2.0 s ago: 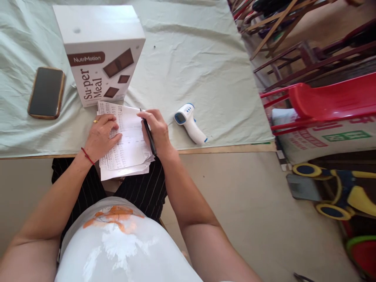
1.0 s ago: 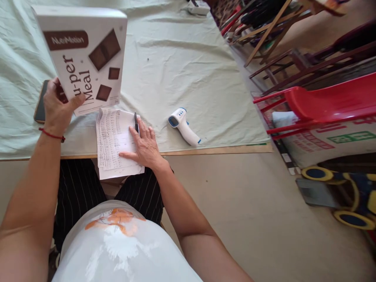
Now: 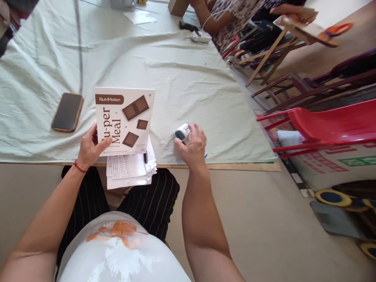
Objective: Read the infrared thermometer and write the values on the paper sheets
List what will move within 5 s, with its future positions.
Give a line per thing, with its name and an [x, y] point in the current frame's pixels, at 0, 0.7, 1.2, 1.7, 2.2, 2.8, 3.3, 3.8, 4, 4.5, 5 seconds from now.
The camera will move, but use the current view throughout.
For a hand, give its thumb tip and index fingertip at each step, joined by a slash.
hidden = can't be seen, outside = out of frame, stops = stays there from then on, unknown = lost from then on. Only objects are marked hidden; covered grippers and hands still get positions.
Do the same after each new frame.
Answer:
white Super Meal box: [124, 121] [123, 121] [125, 121] [124, 120] [124, 120] [124, 121] [124, 121] [125, 121] [125, 121] [108, 103] [116, 94]
white and blue infrared thermometer: [186, 135] [175, 149] [138, 161] [136, 161] [136, 161] [136, 161] [137, 161] [183, 142] [193, 138] [195, 143] [195, 143]
black pen: [146, 155] [146, 155] [146, 155] [146, 155] [146, 155] [146, 155] [146, 155] [146, 155] [146, 155] [148, 138] [148, 142]
left hand: [115, 138]/[109, 128] [115, 139]/[109, 127] [115, 139]/[109, 128] [115, 139]/[110, 127] [115, 139]/[110, 127] [115, 138]/[109, 129] [115, 139]/[109, 128] [116, 139]/[110, 129] [116, 140]/[110, 128] [101, 126]/[93, 117] [107, 115]/[89, 97]
right hand: [175, 139]/[184, 126] [158, 154]/[158, 146] [125, 163]/[122, 157] [120, 163]/[123, 167] [119, 163]/[122, 170] [119, 163]/[123, 170] [119, 163]/[125, 169] [174, 149]/[178, 147] [186, 144]/[191, 140] [146, 143]/[144, 130] [149, 144]/[140, 137]

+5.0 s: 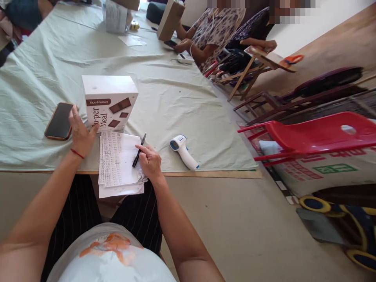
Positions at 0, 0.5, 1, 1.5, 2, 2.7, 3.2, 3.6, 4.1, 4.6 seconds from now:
black pen: [139, 150] [150, 154] [151, 147] [148, 152] [142, 156] [143, 156] [143, 156] [144, 156] [146, 155] [147, 156]
left hand: [101, 124]/[85, 108] [128, 171]/[124, 155] [129, 171]/[123, 158] [128, 171]/[120, 156] [125, 165]/[119, 157] [124, 165]/[119, 157] [126, 165]/[119, 156] [125, 164]/[119, 156] [127, 164]/[119, 156] [129, 167]/[119, 156]
right hand: [141, 152]/[133, 146] [146, 149]/[146, 151] [138, 144]/[135, 145] [130, 152]/[131, 153] [126, 155]/[126, 156] [127, 154]/[127, 156] [127, 155]/[127, 156] [128, 154]/[128, 156] [129, 154]/[130, 156] [132, 153]/[132, 154]

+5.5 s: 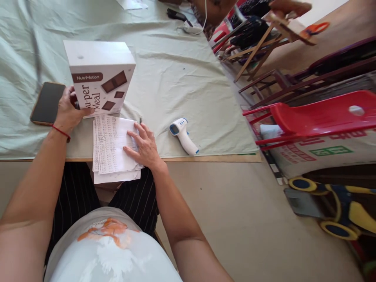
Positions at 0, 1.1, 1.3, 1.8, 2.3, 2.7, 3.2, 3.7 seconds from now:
white Super Meal box: [101, 82] [114, 110] stops
white and blue infrared thermometer: [183, 136] [174, 136] [131, 159] [125, 155] stops
left hand: [97, 108]/[77, 88] [102, 129]/[98, 123] stops
right hand: [124, 147]/[125, 133] [162, 140]/[163, 135] [124, 164]/[125, 160] [113, 155]/[114, 153] [110, 157]/[115, 161] stops

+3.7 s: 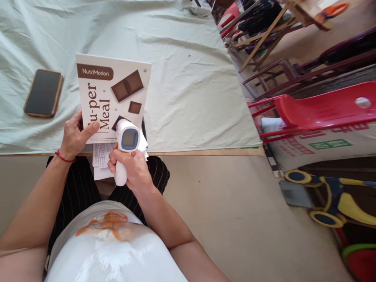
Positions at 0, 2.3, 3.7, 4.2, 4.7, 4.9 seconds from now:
white Super Meal box: [113, 99] [106, 68] stops
white and blue infrared thermometer: [125, 150] [186, 127] stops
black pen: [144, 129] [165, 120] [142, 138] stops
left hand: [103, 122]/[98, 115] [114, 145]/[114, 131] unknown
right hand: [110, 152]/[118, 156] [161, 122]/[154, 109] [123, 136]/[123, 137] stops

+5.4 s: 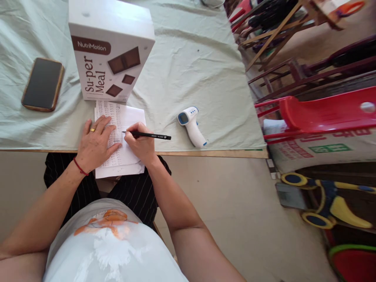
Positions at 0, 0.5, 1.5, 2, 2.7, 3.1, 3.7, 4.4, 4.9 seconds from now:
white Super Meal box: [110, 58] [110, 58] [117, 78] [121, 90] [120, 93] [120, 91] [120, 92] [120, 93] [118, 95]
white and blue infrared thermometer: [192, 126] [192, 126] [192, 126] [192, 126] [182, 129] [140, 147] [134, 148] [131, 148] [129, 148]
right hand: [128, 134]/[128, 135] [129, 133]/[129, 135] [125, 140]/[129, 122] [125, 139]/[130, 120] [168, 134]/[174, 132] [127, 150]/[123, 145] [121, 144]/[120, 147] [118, 148]/[118, 150] [116, 150]/[117, 152]

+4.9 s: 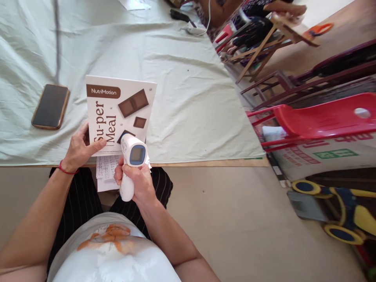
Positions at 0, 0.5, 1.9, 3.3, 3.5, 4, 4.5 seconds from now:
white Super Meal box: [120, 116] [120, 116] [120, 116] [113, 76] stops
white and blue infrared thermometer: [131, 164] [131, 164] [185, 137] [186, 143] stops
black pen: [146, 149] [146, 149] [146, 149] [172, 146] [167, 151] [149, 152] [146, 152]
left hand: [110, 142]/[104, 127] [110, 141]/[105, 128] [111, 142]/[102, 127] [114, 134]/[112, 125] [115, 137]/[118, 122] [117, 145]/[118, 122] [120, 143]/[118, 120]
right hand: [119, 165]/[120, 166] [119, 165]/[120, 166] [176, 141]/[185, 142] [172, 140]/[163, 139] [151, 141]/[149, 140] [130, 150]/[129, 150] [129, 150]/[128, 151]

